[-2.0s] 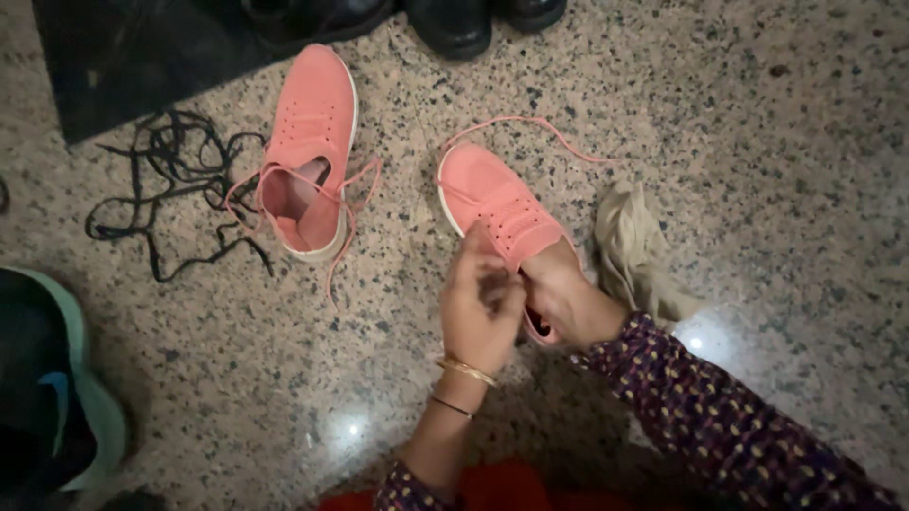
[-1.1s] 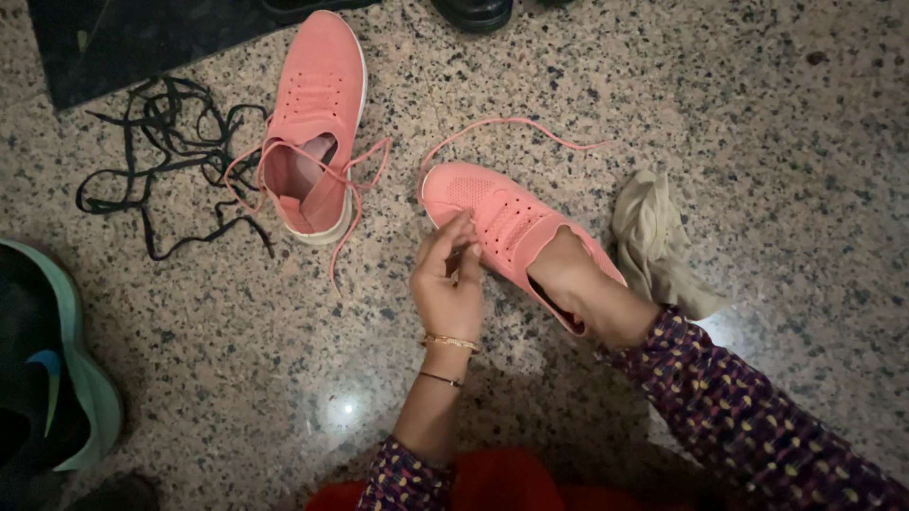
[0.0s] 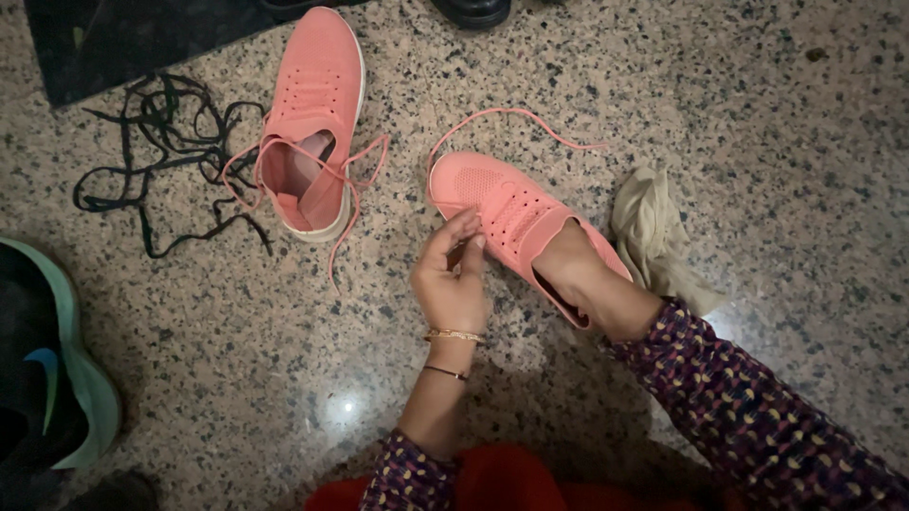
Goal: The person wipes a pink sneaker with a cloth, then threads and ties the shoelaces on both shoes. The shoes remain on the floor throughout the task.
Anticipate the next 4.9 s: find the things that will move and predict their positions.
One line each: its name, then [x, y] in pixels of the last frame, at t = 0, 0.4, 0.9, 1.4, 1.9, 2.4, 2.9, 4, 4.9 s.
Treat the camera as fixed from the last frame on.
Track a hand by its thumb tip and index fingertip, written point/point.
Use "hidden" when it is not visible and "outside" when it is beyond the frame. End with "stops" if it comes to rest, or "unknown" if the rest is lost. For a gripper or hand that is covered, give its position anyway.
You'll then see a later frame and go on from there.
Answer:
pink sneaker: hidden hidden [528, 223] [532, 220] [531, 220] [529, 220] [534, 233] [553, 247] [554, 263]
pink shoelace: [476, 115] [476, 117] [475, 116] [473, 116] [468, 111] [467, 109] [459, 128] [429, 254] [483, 200]
left hand: [477, 236]/[470, 210] [476, 237]/[469, 212] [476, 234]/[470, 208] [482, 234]/[474, 208] [482, 228]/[478, 211] [484, 229]/[480, 216] [441, 216]/[444, 218] [112, 181]/[119, 179] [464, 205]/[465, 191]

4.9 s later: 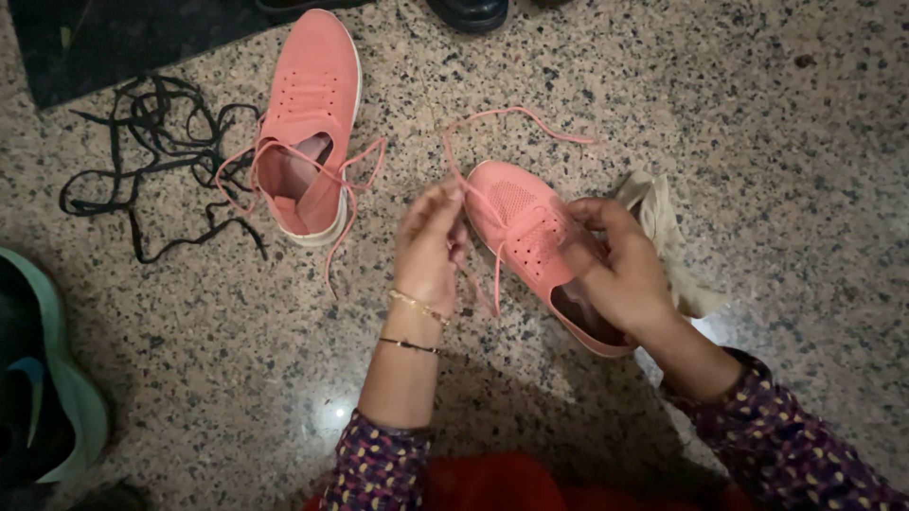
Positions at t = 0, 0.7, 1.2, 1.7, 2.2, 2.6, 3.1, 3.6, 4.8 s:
pink shoelace: [476, 193] [604, 185] [668, 194] [512, 226] [492, 289] [499, 257] [511, 236] [491, 248] [498, 229]
left hand: [458, 197]/[458, 185] [501, 243]/[500, 226] [472, 265]/[455, 230] [507, 222]/[528, 215] [477, 212]/[477, 200] [487, 230]/[487, 216] [515, 247]/[519, 238] [499, 254]/[500, 234] [505, 254]/[497, 245]
right hand: [573, 244]/[574, 208] [653, 153]/[644, 128] [828, 97]/[823, 96] [531, 289]/[514, 262] [550, 283]/[536, 275] [618, 240]/[604, 231] [606, 261]/[593, 252] [558, 335]/[557, 299] [547, 230]/[531, 220]

